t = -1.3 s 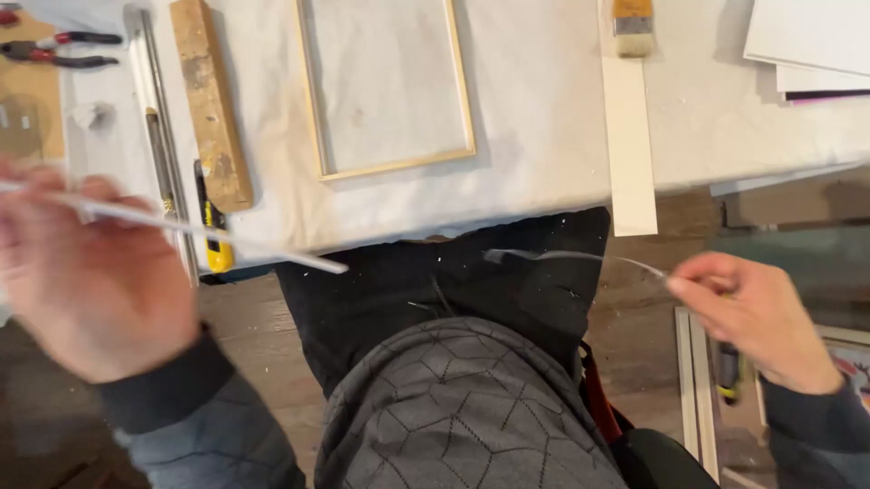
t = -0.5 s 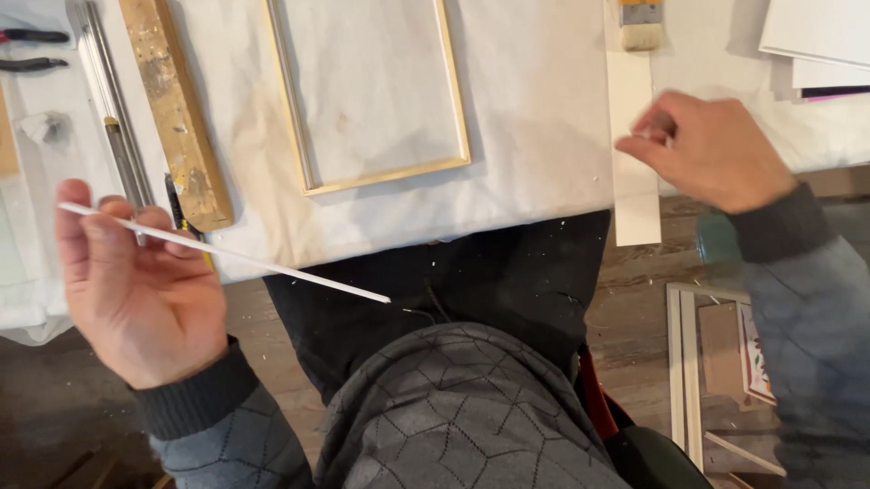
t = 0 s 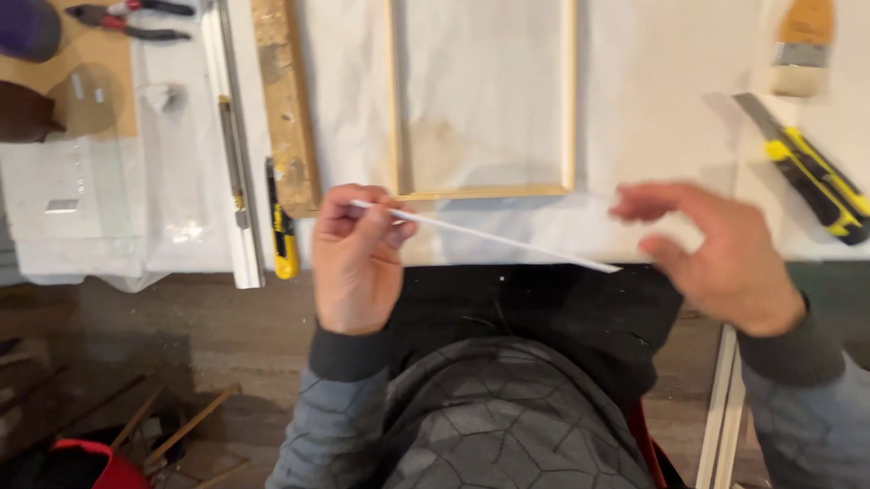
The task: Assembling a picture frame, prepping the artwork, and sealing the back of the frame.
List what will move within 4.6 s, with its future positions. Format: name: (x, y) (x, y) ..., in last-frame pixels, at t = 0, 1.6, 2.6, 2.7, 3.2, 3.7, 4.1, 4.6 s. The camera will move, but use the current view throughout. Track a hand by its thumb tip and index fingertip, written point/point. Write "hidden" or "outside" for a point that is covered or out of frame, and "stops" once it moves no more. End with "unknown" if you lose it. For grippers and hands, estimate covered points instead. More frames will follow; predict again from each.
thin white spacer strip: (487, 236) (510, 201) (523, 202) (525, 203) stops
large black and yellow utility knife: (813, 177) hidden (775, 301) (749, 280) (604, 268) (593, 258) stops
left hand: (376, 209)/(367, 201) (415, 218)/(410, 198) (553, 219)/(573, 190) (557, 216)/(574, 190) (581, 217)/(578, 193) (589, 223)/(580, 193) (587, 221)/(577, 195) (580, 217)/(578, 195)
right hand: (638, 233)/(636, 188) (618, 198)/(622, 179) (799, 285)/(789, 284) (749, 263)/(752, 256) (586, 281)/(612, 277) (571, 279)/(600, 274) stops

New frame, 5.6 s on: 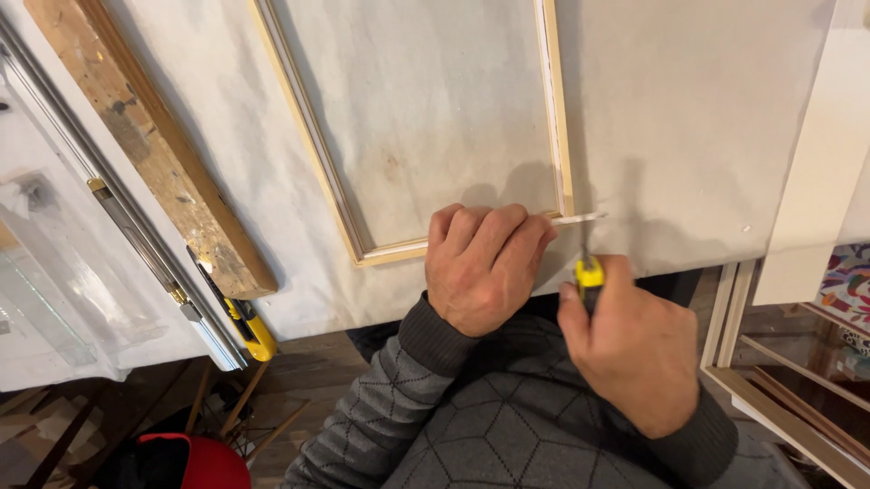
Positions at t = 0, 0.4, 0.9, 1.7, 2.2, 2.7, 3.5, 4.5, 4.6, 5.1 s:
thin white spacer strip: (483, 235) (482, 234) (455, 250) (429, 273) (473, 330) (520, 182) (440, 233) (425, 239) (425, 236) (424, 230)
large black and yellow utility knife: (589, 276) (632, 224) (652, 268) hidden hidden hidden hidden hidden hidden hidden
short white strip offcut: hidden hidden (594, 233) outside hidden hidden hidden hidden hidden hidden
left hand: (547, 227)/(542, 213) (550, 231)/(546, 210) (545, 257)/(547, 239) (488, 268)/(503, 239) (554, 357)/(562, 331) (302, 294)/(289, 285) (348, 269)/(344, 260) (517, 238)/(516, 220) (519, 235)/(514, 220) (331, 210)/(303, 192)
right hand: (563, 288)/(596, 273) (591, 224)/(607, 197) (605, 239)/(600, 233) outside/(856, 72) (602, 330)/(590, 327) (626, 163)/(635, 168) (524, 224)/(519, 208) (544, 217)/(525, 198) (543, 217)/(525, 197) (518, 233)/(525, 162)

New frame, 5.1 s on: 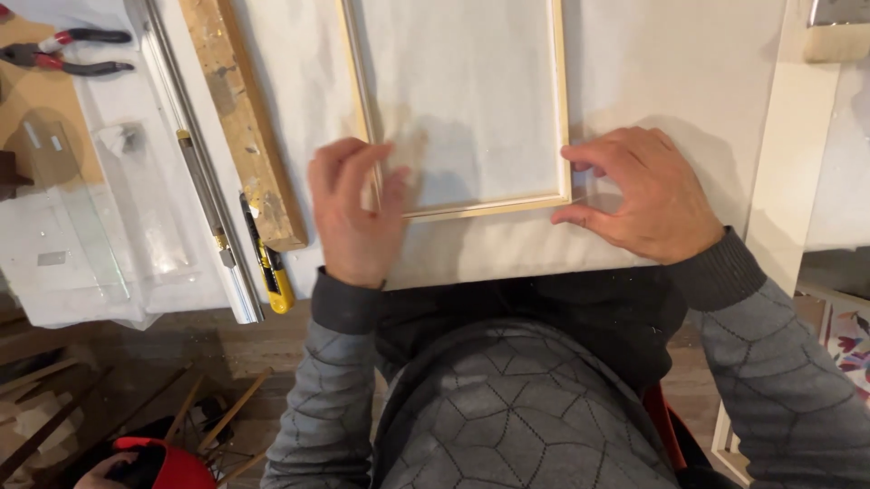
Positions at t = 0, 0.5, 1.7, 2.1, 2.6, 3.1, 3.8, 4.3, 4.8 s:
light wooden picture frame: (462, 90) (473, 64) (510, 152) (479, 95) (483, 76) (482, 87) stops
thin white spacer strip: (473, 205) (484, 210) (556, 5) outside outside stops
left hand: (399, 173)/(384, 149) outside (389, 247)/(372, 225) (407, 232)/(393, 208) (411, 215)/(398, 189) (416, 215)/(399, 185) (412, 215)/(396, 191) (407, 215)/(392, 189) (370, 36)/(349, 22)
right hand: (554, 219)/(570, 157) (518, 259)/(505, 228) (568, 237)/(615, 175) (577, 141)/(593, 70) (593, 129)/(600, 76) (596, 125)/(603, 74) (588, 130)/(592, 82) stops

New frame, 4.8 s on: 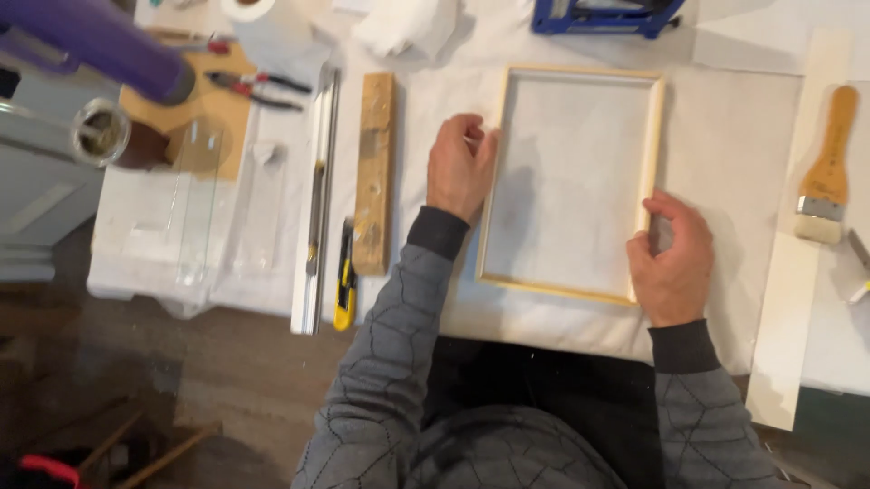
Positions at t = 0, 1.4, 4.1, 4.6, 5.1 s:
left hand: (491, 134)/(476, 122) (498, 107)/(489, 90) unknown

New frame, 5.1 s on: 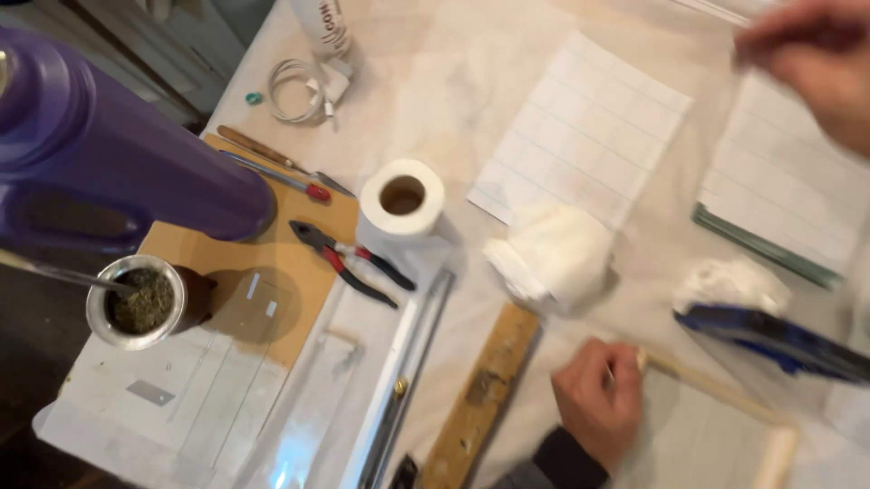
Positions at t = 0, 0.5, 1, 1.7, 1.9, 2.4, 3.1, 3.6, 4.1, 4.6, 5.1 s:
left hand: (634, 354)/(632, 362) outside outside outside outside outside outside outside outside outside outside
right hand: (764, 47)/(747, 48) outside outside outside outside outside outside outside outside outside outside

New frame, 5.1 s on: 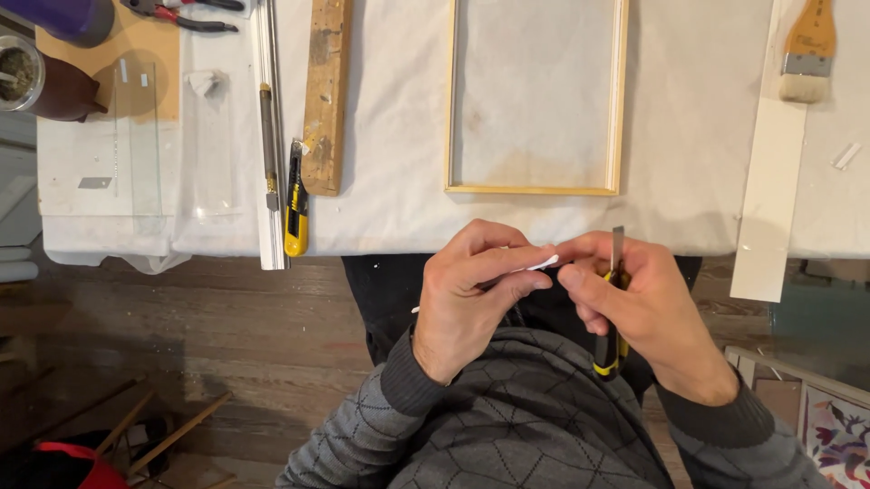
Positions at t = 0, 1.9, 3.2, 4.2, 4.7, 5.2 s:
thin white spacer strip: (489, 283) (516, 243) (527, 208) (530, 207) (538, 204) (539, 203)
large black and yellow utility knife: (613, 306) (790, 142) (790, 142) (790, 142) (767, 206) (751, 249)
left hand: (541, 283)/(547, 246) (430, 214)/(424, 211) (438, 219)/(424, 188) (568, 220)/(585, 193) (568, 217)/(585, 193) (583, 214)/(582, 198)
right hand: (569, 271)/(556, 263) (746, 232)/(747, 215) (630, 212)/(631, 211) (615, 215)/(619, 208) unknown

